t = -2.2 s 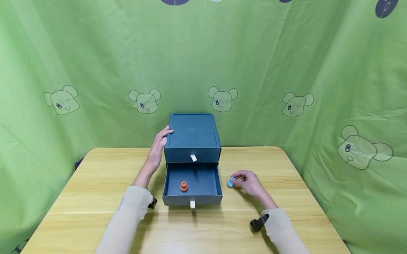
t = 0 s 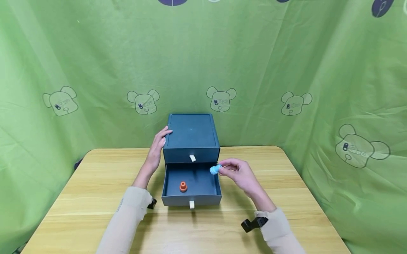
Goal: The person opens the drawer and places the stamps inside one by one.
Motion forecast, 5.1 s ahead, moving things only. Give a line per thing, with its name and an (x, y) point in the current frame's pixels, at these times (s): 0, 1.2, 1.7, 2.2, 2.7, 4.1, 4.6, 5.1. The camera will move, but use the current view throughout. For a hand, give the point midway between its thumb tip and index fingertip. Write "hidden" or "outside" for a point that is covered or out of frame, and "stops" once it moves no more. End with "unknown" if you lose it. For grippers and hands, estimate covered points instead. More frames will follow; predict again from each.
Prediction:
light blue stamp: (216, 169) (196, 174) (194, 177) (195, 180) stops
right hand: (228, 166) (207, 172) (205, 175) (204, 178) (205, 179) (213, 184) (211, 194) (206, 204)

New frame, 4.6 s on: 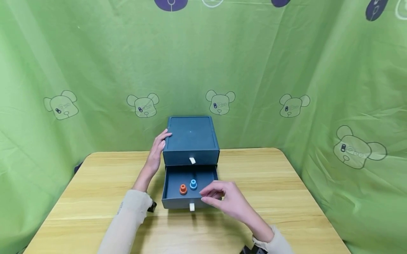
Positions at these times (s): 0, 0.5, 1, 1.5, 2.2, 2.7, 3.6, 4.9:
dark blue middle drawer with white tab: (191, 194) (191, 194) (191, 194) (194, 194) (192, 193) (193, 193) (193, 190) (192, 183)
right hand: (210, 196) (206, 206) (202, 210) (203, 210) (200, 208) (200, 207) (201, 204) (200, 191)

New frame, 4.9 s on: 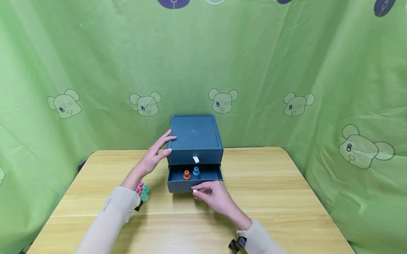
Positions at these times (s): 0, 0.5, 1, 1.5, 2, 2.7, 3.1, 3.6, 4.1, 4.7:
dark blue middle drawer with white tab: (195, 182) (195, 179) (194, 176) (194, 175) (194, 173) stops
right hand: (203, 190) (203, 185) (203, 181) (203, 177) (202, 175) (202, 173) (202, 173) (202, 173) (205, 175) (210, 181)

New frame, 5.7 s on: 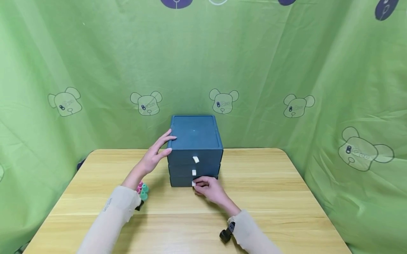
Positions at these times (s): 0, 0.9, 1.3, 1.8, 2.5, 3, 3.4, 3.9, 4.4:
dark blue bottom drawer with white tab: (193, 182) (193, 182) (193, 183) (193, 185) (194, 190) (194, 194) (194, 196) stops
right hand: (204, 184) (203, 184) (203, 186) (203, 190) (203, 198) (203, 203) (203, 207) (203, 210) (203, 212)

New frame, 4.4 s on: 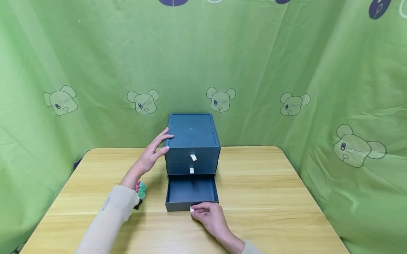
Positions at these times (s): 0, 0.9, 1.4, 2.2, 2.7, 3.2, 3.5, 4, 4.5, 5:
mint green stamp: hidden hidden (133, 197) (134, 197) (135, 197) (135, 195) (136, 192) (141, 187) (154, 183) (174, 184)
left hand: (181, 141) (175, 146) (150, 166) (145, 195) (146, 195) (146, 192) (147, 189) (153, 185) (166, 181) (184, 181)

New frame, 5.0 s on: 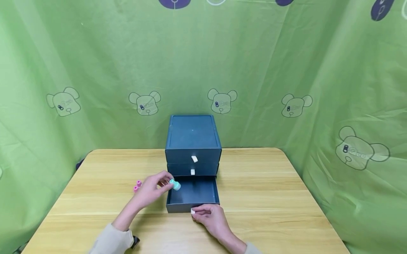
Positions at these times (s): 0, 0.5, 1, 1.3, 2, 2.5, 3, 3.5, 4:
mint green stamp: (175, 185) (186, 185) (196, 186) (200, 187) (206, 190) (208, 192) (208, 193) stops
left hand: (185, 182) (195, 183) (204, 183) (209, 185) (216, 187) stops

